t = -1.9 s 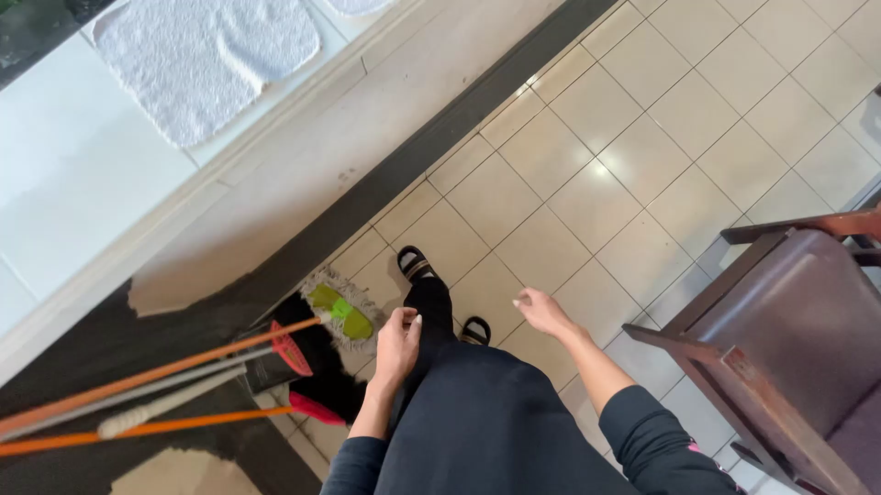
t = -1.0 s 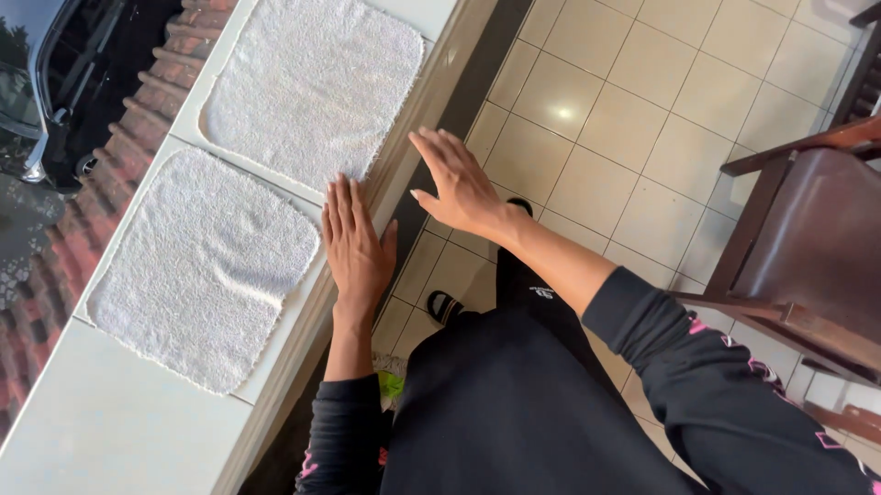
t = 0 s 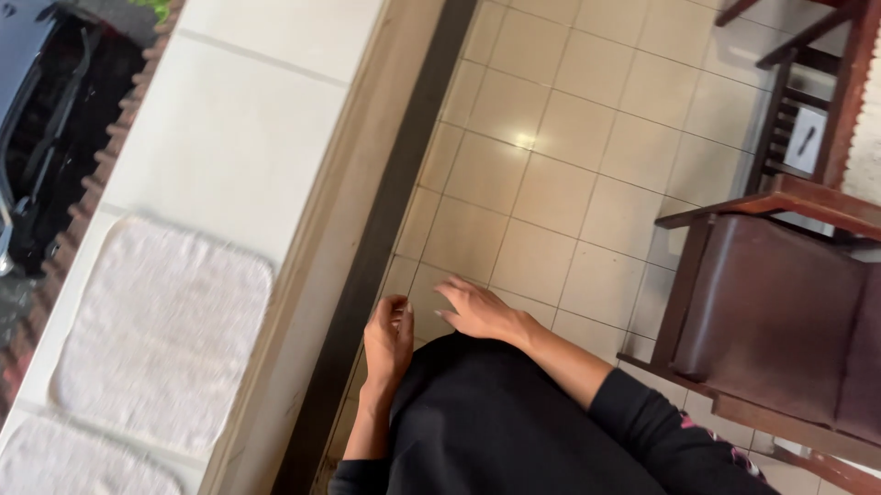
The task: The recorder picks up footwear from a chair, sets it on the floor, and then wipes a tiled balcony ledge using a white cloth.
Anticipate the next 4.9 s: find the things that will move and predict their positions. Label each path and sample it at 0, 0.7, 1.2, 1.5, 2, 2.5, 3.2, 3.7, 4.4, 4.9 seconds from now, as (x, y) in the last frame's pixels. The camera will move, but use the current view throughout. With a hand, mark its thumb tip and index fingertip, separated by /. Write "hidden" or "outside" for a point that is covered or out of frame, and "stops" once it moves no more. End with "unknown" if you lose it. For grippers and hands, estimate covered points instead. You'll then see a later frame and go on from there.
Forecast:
left hand: (408, 305)/(403, 298) (472, 135)/(464, 139) (510, 32)/(506, 42) (531, 2)/(521, 12) outside outside outside outside outside outside
right hand: (439, 317)/(435, 289) (532, 132)/(535, 129) (623, 56)/(623, 63) (676, 24)/(677, 34) outside outside outside outside outside outside

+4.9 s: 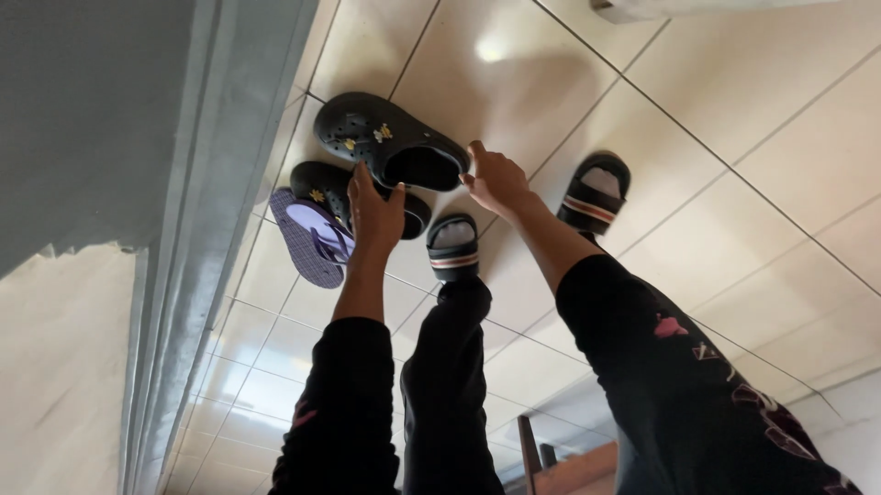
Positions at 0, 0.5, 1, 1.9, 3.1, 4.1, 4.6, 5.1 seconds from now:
black clog with small charms: (391, 143) (409, 165) (526, 128) outside stops
black clog with gold leaf charm: (344, 193) (344, 193) (344, 193) (344, 193) (344, 193) (356, 219) (358, 332) (440, 338)
white plastic stool: (661, 7) (661, 7) (661, 7) outside (479, 78) (559, 181) stops
left hand: (401, 184)/(357, 159) (429, 199)/(394, 174) (666, 312)/(610, 232) outside (378, 276)/(371, 227) (370, 263)/(333, 232) (337, 392)/(279, 343) outside/(251, 353)
right hand: (461, 174)/(472, 153) (480, 193)/(487, 189) (694, 321)/(724, 252) unknown

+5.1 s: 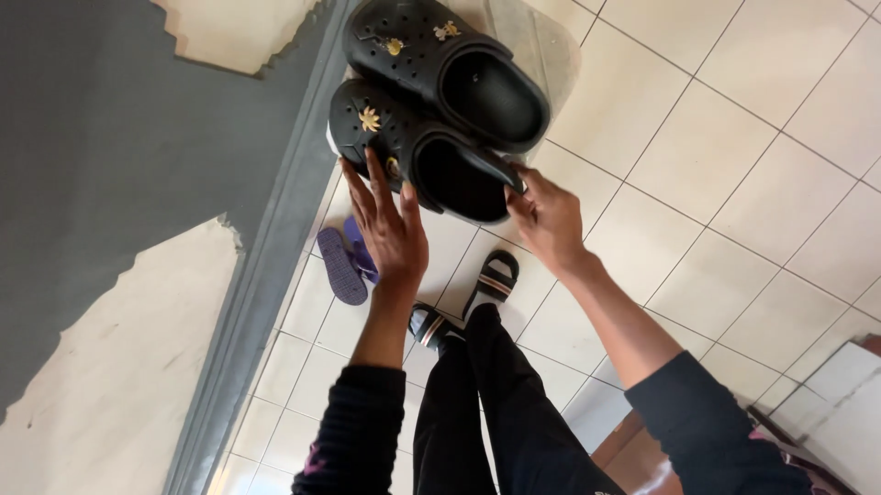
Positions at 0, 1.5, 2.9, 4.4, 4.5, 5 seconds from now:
black clog with gold leaf charm: (423, 153) hidden (443, 102) stops
purple flip-flop: (359, 247) (359, 247) (450, 314) (515, 97) stops
left hand: (401, 184)/(362, 150) (339, 332)/(332, 329) (424, 326)/(419, 321) (376, 321)/(381, 322) (375, 329)/(379, 331) (341, 329)/(339, 326)
right hand: (512, 187)/(509, 169) (392, 314)/(394, 310) (456, 327)/(471, 302) (446, 315)/(450, 313) (434, 322)/(440, 320) (365, 305)/(375, 297)

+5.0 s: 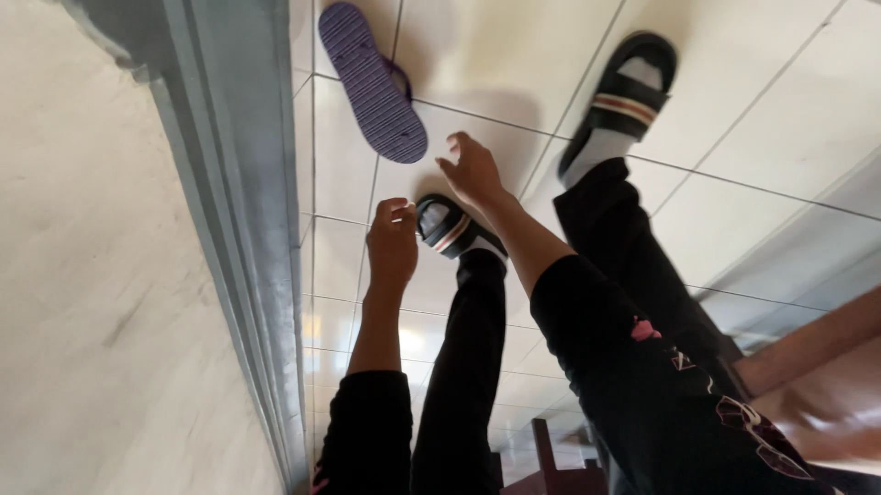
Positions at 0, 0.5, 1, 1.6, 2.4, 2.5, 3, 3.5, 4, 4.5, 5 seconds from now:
purple flip-flop: (372, 83) (390, 151) (618, 304) outside hidden hidden hidden hidden hidden hidden hidden
left hand: (411, 209)/(405, 204) (391, 251)/(354, 219) (604, 376)/(592, 322) unknown
right hand: (438, 159)/(451, 141) (422, 193)/(421, 194) (774, 244)/(710, 273) unknown

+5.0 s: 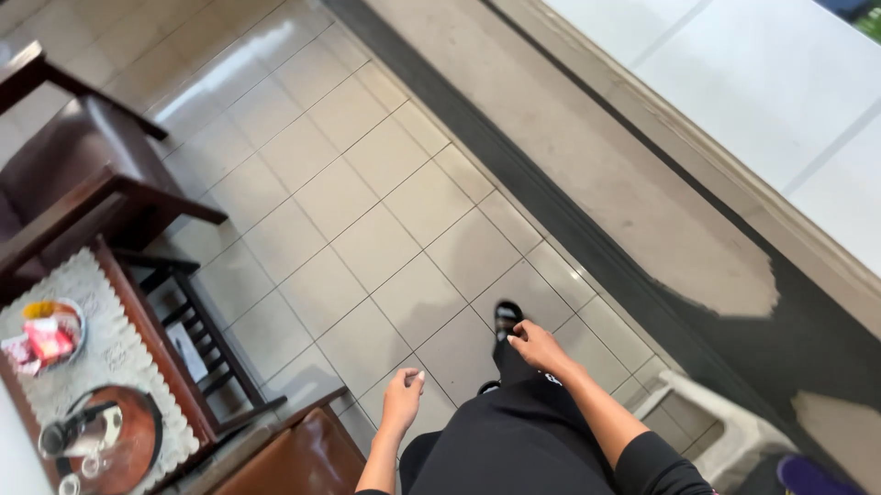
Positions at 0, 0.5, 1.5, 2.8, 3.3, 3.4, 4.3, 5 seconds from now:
left hand: (422, 374)/(417, 372) (389, 280)/(388, 282) (200, 104)/(210, 113) outside outside outside outside outside
right hand: (511, 338)/(517, 329) (471, 236)/(477, 230) (291, 82)/(303, 82) outside outside outside outside outside

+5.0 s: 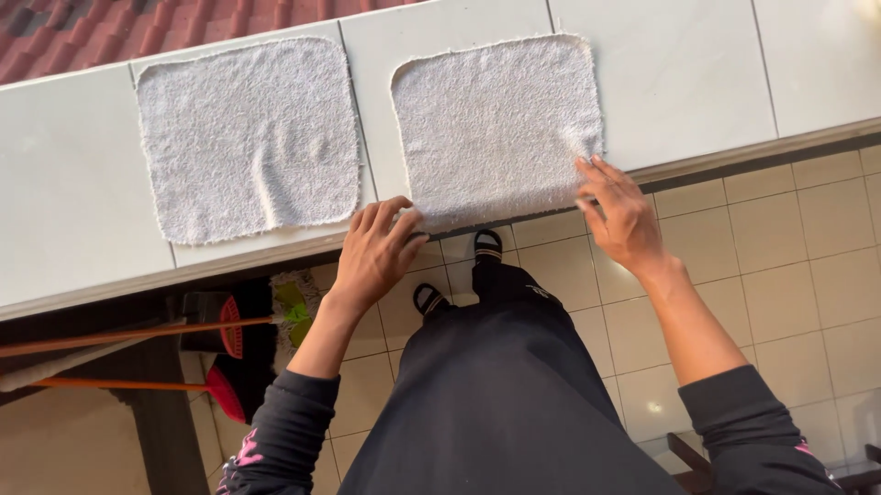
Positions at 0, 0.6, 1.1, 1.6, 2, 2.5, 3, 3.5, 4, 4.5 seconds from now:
white terry cloth: (498, 132) (495, 141) (497, 158) (498, 150) (496, 145) (506, 167) (517, 210) (584, 322) (712, 419) (815, 394)
left hand: (418, 233)/(416, 222) (424, 219)/(424, 211) (407, 127)/(407, 157) (421, 96)/(399, 98) (427, 181)/(430, 150) (421, 226)/(429, 196) (442, 238)/(446, 223) (562, 299)/(555, 303) (775, 408)/(762, 402) outside
right hand: (579, 204)/(579, 178) (603, 182)/(592, 168) (592, 97)/(597, 111) (584, 81)/(601, 66) (563, 178)/(566, 134) (577, 191)/(572, 174) (613, 219)/(617, 206) (712, 377)/(713, 353) outside outside

